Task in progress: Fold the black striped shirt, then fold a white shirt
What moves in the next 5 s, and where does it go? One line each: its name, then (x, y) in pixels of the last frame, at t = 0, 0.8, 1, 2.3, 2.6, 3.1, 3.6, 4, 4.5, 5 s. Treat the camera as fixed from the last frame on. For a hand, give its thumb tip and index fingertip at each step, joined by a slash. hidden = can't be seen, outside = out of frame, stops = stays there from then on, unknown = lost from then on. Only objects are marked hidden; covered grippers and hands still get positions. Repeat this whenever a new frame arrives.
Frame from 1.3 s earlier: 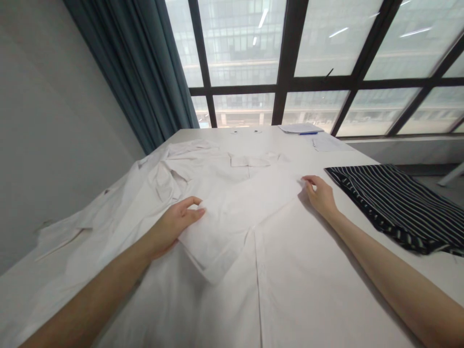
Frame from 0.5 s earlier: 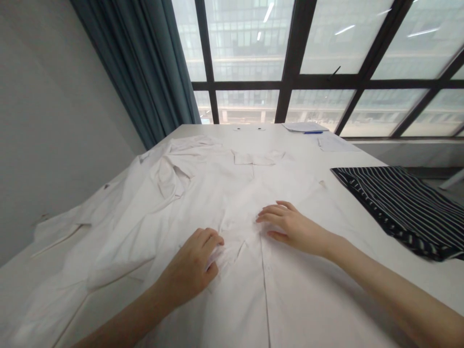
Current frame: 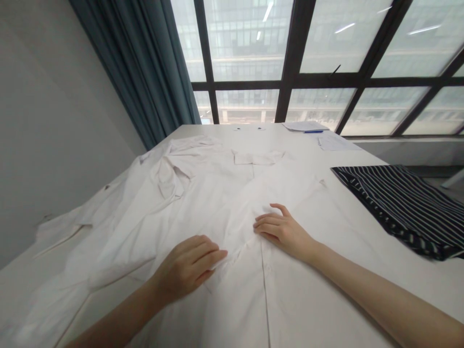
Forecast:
left hand: (215, 258)/(226, 256) (200, 226)/(194, 236) (198, 227)/(193, 236) (187, 250)/(208, 231) (193, 259)/(210, 233) (194, 258)/(211, 233) (197, 262)/(213, 235) (200, 235)/(207, 226) (215, 256)/(218, 253) (213, 279)/(221, 269)
right hand: (260, 233)/(254, 234) (265, 227)/(259, 228) (263, 231)/(259, 232) (261, 231)/(258, 233) (262, 231)/(258, 233) (261, 232)/(258, 233) (261, 232)/(256, 233) (263, 233)/(256, 233) (260, 236)/(251, 234) (257, 260)/(242, 257)

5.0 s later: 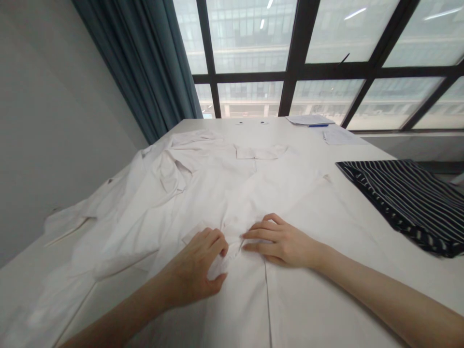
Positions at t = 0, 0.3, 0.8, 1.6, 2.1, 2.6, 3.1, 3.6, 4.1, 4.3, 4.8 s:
left hand: (215, 271)/(223, 261) (213, 255)/(219, 256) (207, 259)/(220, 249) (215, 257)/(216, 255) (202, 262)/(218, 249) (196, 264)/(215, 246) (203, 247)/(214, 244) (201, 254)/(215, 247) (204, 224)/(202, 229) (207, 232)/(206, 241) (210, 250)/(211, 249)
right hand: (258, 253)/(244, 250) (252, 270)/(235, 263) (253, 270)/(234, 261) (251, 275)/(231, 258) (251, 279)/(229, 258) (249, 297)/(226, 260) (249, 298)/(226, 260) (248, 296)/(227, 260) (248, 296)/(226, 256) unknown

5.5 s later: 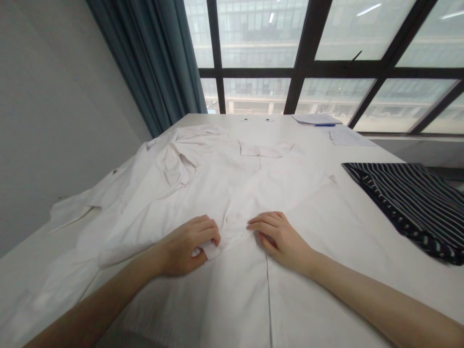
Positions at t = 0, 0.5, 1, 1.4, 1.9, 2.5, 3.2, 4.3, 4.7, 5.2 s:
left hand: (201, 250)/(216, 250) (218, 257)/(212, 254) (211, 240)/(212, 246) (208, 238)/(223, 244) (209, 248)/(212, 259) (209, 251)/(218, 251) (216, 258)/(229, 249) (222, 251)/(238, 231) (223, 252)/(237, 227) (236, 215)/(236, 210)
right hand: (260, 234)/(246, 231) (260, 236)/(247, 235) (252, 262)/(235, 251) (250, 270)/(231, 248) (250, 270)/(232, 248) (251, 266)/(234, 248) (254, 255)/(239, 250) (286, 207)/(276, 199) (248, 210)/(244, 207) (249, 203)/(249, 205)

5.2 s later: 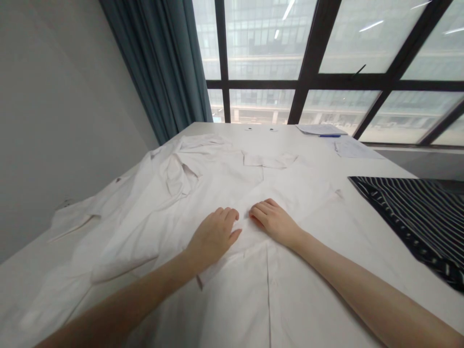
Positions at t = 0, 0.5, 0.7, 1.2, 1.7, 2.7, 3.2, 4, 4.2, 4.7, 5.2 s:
left hand: (236, 229)/(236, 224) (234, 227)/(235, 231) (234, 226)/(237, 229) (236, 230)/(250, 225) (236, 230)/(252, 225) (229, 226)/(240, 221) (235, 227)/(244, 217) (234, 227)/(245, 215) (234, 227)/(245, 215) (233, 229)/(251, 220) (235, 225)/(237, 228)
right hand: (251, 217)/(251, 219) (258, 217)/(248, 217) (259, 215)/(249, 216) (272, 210)/(261, 211) (261, 215)/(252, 216) (259, 217)/(252, 219) (260, 216)/(252, 220) (258, 219)/(248, 221) (261, 215)/(251, 217) (264, 213)/(252, 213) (258, 220)/(250, 223)

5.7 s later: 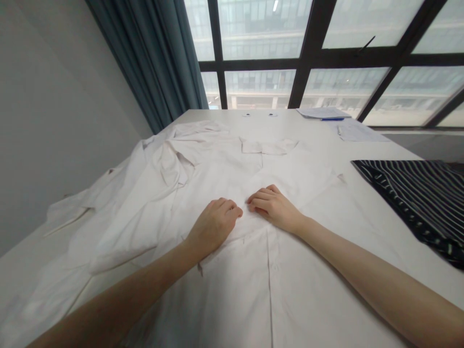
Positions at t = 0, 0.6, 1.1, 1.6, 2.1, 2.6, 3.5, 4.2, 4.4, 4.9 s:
left hand: (235, 214)/(240, 217) (238, 216)/(244, 213) (242, 221)/(248, 218) (234, 217)/(251, 213) (227, 219)/(250, 206) (228, 221)/(251, 210) (228, 222)/(249, 208) (229, 222)/(249, 208) (229, 222)/(248, 209) (230, 219)/(243, 205)
right hand: (253, 207)/(250, 212) (253, 210)/(249, 212) (255, 205)/(251, 207) (263, 196)/(256, 198) (261, 198)/(255, 197) (263, 197)/(250, 195) (261, 199)/(249, 201) (262, 198)/(253, 198) (260, 199)/(251, 201) (259, 203)/(250, 206)

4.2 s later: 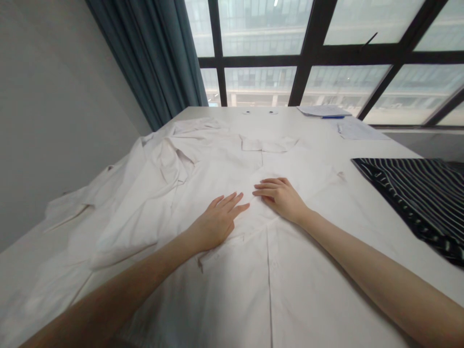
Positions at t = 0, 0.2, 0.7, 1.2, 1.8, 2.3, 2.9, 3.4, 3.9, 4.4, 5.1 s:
left hand: (229, 219)/(249, 206) (229, 219)/(248, 207) (229, 217)/(243, 202) (230, 219)/(249, 205) (230, 219)/(251, 206) (228, 220)/(248, 204) (229, 220)/(250, 206) (235, 218)/(241, 211) (234, 213)/(238, 217) (229, 216)/(249, 207) (228, 216)/(249, 207)
right hand: (262, 196)/(253, 195) (260, 197)/(251, 198) (259, 201)/(250, 203) (268, 192)/(259, 193) (270, 188)/(263, 180) (267, 190)/(257, 183) (271, 187)/(262, 186) (258, 204)/(252, 208) (265, 195)/(258, 199) (262, 197)/(253, 200) (261, 200)/(252, 200)

